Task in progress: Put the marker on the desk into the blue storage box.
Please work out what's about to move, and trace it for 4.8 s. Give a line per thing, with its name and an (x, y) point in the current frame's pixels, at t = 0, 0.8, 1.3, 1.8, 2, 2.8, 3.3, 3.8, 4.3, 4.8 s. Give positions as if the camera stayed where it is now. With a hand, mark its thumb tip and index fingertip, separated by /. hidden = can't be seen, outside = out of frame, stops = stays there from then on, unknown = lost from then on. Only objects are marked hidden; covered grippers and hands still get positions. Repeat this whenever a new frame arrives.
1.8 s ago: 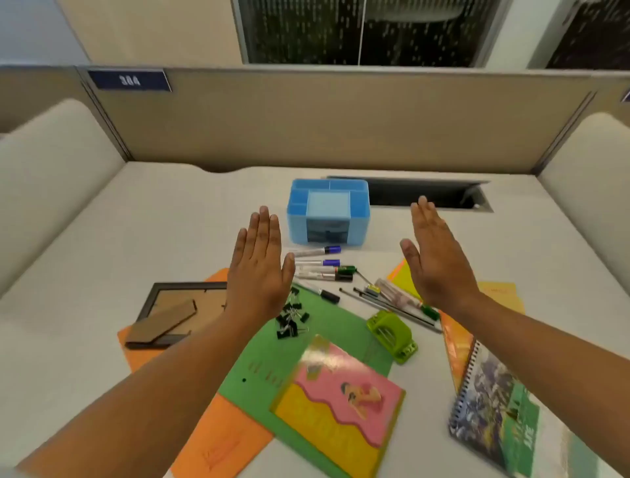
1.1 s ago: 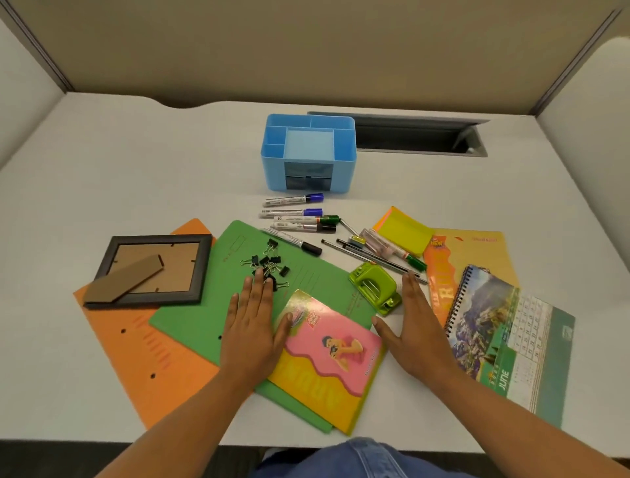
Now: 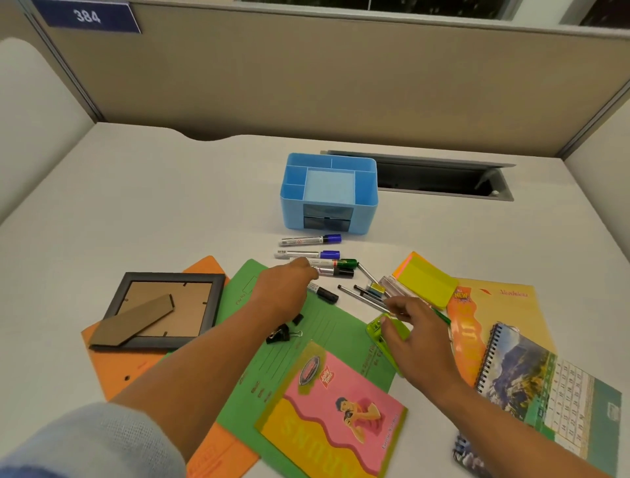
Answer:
black-capped white marker: (319, 291) (343, 268) (378, 175) (370, 185) (366, 189) (360, 193) stops
black-capped white marker: (333, 273) (333, 273) (333, 273) (333, 273) (333, 273) (335, 269) (348, 258) (383, 191) (387, 167) (375, 187)
left hand: (297, 283)/(318, 270) (340, 277)/(342, 267) (335, 243)/(333, 227) (317, 265)/(314, 253) (319, 263)/(319, 253) (321, 262)/(322, 260) (336, 262)/(335, 255) (345, 231)/(332, 207) (322, 251)/(311, 224) (317, 255)/(310, 232)
right hand: (382, 320)/(384, 302) (357, 278)/(365, 256) (392, 178)/(393, 165) (370, 182)/(373, 176) (361, 191)/(364, 184) (380, 239)/(381, 228) (369, 262)/(372, 245) (404, 181)/(402, 163) (397, 150)/(393, 137) (375, 187)/(371, 175)

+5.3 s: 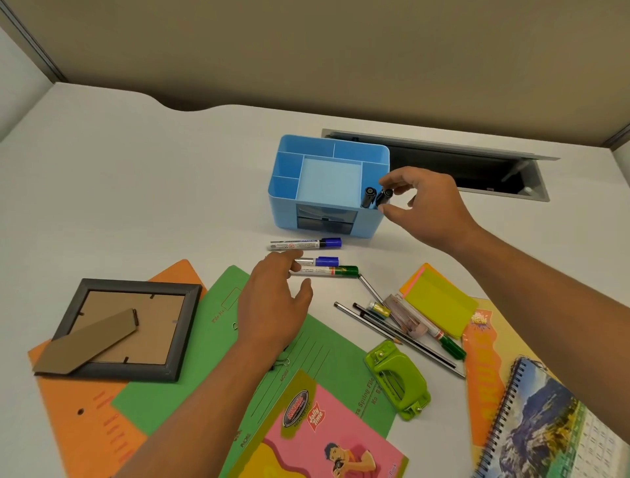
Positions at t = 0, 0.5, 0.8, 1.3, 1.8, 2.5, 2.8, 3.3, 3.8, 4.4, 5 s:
green-capped white marker: (325, 271) (325, 271) (327, 275) (337, 272) (399, 227) (389, 165) (381, 173) (366, 186) stops
blue-capped white marker: (313, 261) (313, 261) (313, 261) (313, 261) (313, 261) (313, 261) (313, 261) (313, 261) (313, 261) (313, 256) (373, 238)
left hand: (306, 280)/(301, 251) (300, 274)/(303, 268) (301, 267)/(303, 262) (311, 278)/(311, 268) (337, 260)/(327, 232) (309, 281)/(300, 254) (307, 275)/(297, 252) (313, 265)/(308, 245) (312, 258)/(308, 246) (306, 253)/(302, 248) (372, 253)/(361, 236)
right hand: (380, 205)/(382, 180) (398, 280)/(398, 263) (386, 299)/(382, 286) (369, 282)/(371, 254) (414, 232)/(416, 209) (397, 169)/(386, 158) (387, 180)/(373, 168) (400, 174)/(387, 162) (392, 280)/(390, 274) (371, 280)/(369, 275) (376, 244)/(380, 236)

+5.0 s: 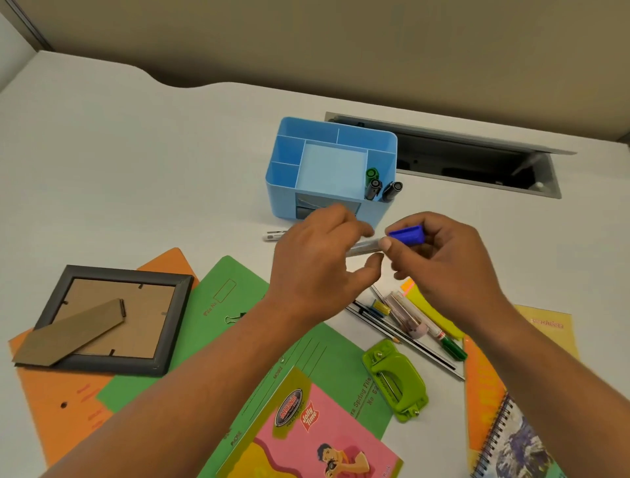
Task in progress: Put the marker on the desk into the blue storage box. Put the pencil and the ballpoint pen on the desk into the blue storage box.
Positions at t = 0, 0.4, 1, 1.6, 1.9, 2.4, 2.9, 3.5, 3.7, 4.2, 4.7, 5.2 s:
blue-capped white marker: (386, 241) (480, 113) (395, 169) (387, 184) stops
blue-capped white marker: (277, 236) (277, 236) (277, 236) (277, 236) (315, 229) (331, 237) (368, 231) (451, 117) (417, 142) (397, 162) (400, 173) (399, 176)
left hand: (377, 250)/(366, 231) (322, 263)/(306, 216) (311, 259)/(296, 219) (295, 241)/(298, 226) (297, 233)/(296, 220) (317, 240)/(316, 231) (355, 242)/(349, 229) (325, 260)/(304, 221) (322, 266)/(303, 222) (322, 265)/(303, 222) (321, 266)/(302, 223) (306, 273)/(291, 237)
right hand: (382, 240)/(386, 232) (495, 108)/(499, 90) (399, 174)/(388, 165) (436, 178)/(434, 168) (408, 238)/(404, 236) (367, 253)/(370, 237) (378, 231)/(377, 214) (468, 102)/(471, 82) (427, 133)/(424, 117) (399, 165)/(390, 152) (411, 176)/(401, 162) (416, 292)/(413, 286)

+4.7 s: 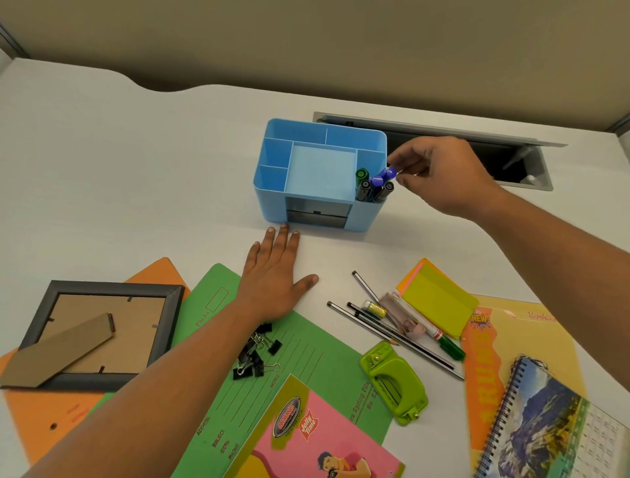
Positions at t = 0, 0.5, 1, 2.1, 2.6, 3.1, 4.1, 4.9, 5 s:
black and silver striped pencil: (400, 335) (400, 335) (400, 335) (401, 340) (429, 324) (230, 131) (289, 181) stops
long black and silver striped pencil: (408, 346) (408, 346) (408, 346) (408, 346) (408, 346) (408, 346) (384, 330) (430, 339) (428, 329)
left hand: (314, 270)/(293, 227) (298, 278)/(282, 242) (276, 325)/(261, 287) (346, 326)/(343, 294) (389, 328)/(396, 305) (232, 124)/(237, 118) (255, 189)/(237, 164) (299, 260)/(291, 228) (316, 275)/(310, 236)
right hand: (401, 176)/(390, 162) (410, 294)/(407, 288) (422, 343)/(417, 344) (443, 368)/(437, 356) (399, 330)/(394, 317) (386, 301)/(388, 296) (417, 352)/(424, 347) (456, 351)/(452, 341) (446, 338)/(439, 328)

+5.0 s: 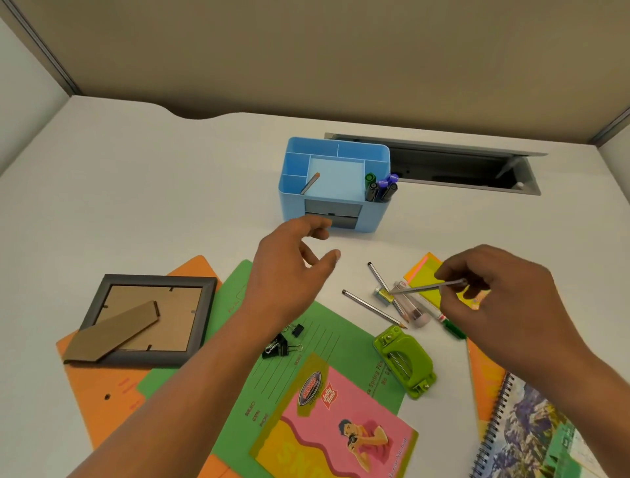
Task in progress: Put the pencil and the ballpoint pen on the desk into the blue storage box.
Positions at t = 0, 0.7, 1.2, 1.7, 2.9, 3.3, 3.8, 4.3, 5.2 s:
long black and silver striped pencil: (428, 287) (304, 171) (281, 161) (279, 182) stops
short black and silver striped pencil: (374, 309) (374, 309) (374, 309) (374, 309) (346, 236) (327, 171) (299, 167) (294, 174) (286, 187)
left hand: (336, 251)/(330, 220) (305, 185)/(306, 172) (283, 160)/(284, 153) (292, 189)/(285, 177) (291, 268)/(279, 256) (280, 261)/(272, 237) (283, 266)/(271, 235) stops
right hand: (444, 297)/(437, 284) (340, 223)/(343, 191) (387, 249)/(385, 242) (392, 260)/(391, 255) (366, 254)/(368, 256) (336, 164)/(331, 157) (309, 155)/(299, 151) (299, 182)/(285, 164) (380, 259)/(375, 259)

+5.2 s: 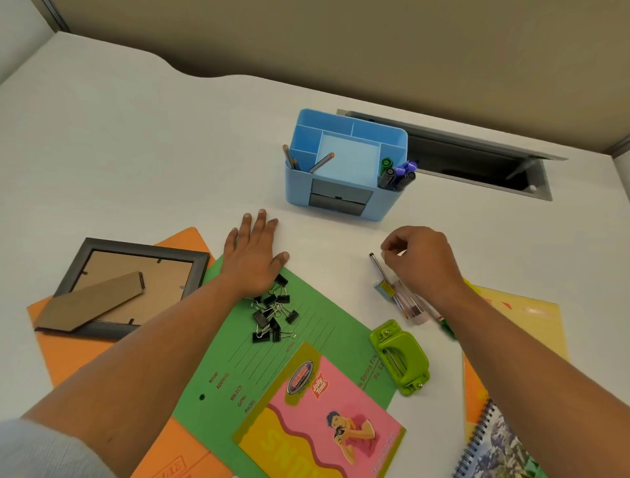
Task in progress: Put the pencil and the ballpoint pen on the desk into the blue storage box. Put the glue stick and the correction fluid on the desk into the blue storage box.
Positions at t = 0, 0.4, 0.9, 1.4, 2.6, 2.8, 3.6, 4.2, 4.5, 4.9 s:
silver striped pencil with black end: (385, 277) (376, 257) (381, 235) (346, 196) (294, 146) (290, 160) stops
left hand: (283, 249)/(272, 215) (283, 249)/(273, 215) (286, 250)/(276, 219) (315, 201)/(316, 181) (286, 117)/(301, 110) (277, 112)/(297, 105) (320, 347)/(326, 326) (352, 368)/(346, 350) stops
right hand: (387, 252)/(382, 252) (376, 258)/(374, 254) (392, 208)/(387, 195) (392, 200)/(390, 189) (327, 295)/(338, 269) (328, 294)/(337, 271) (407, 314)/(405, 295) (409, 369)/(418, 358) (403, 371)/(406, 361) (447, 337)/(453, 323)

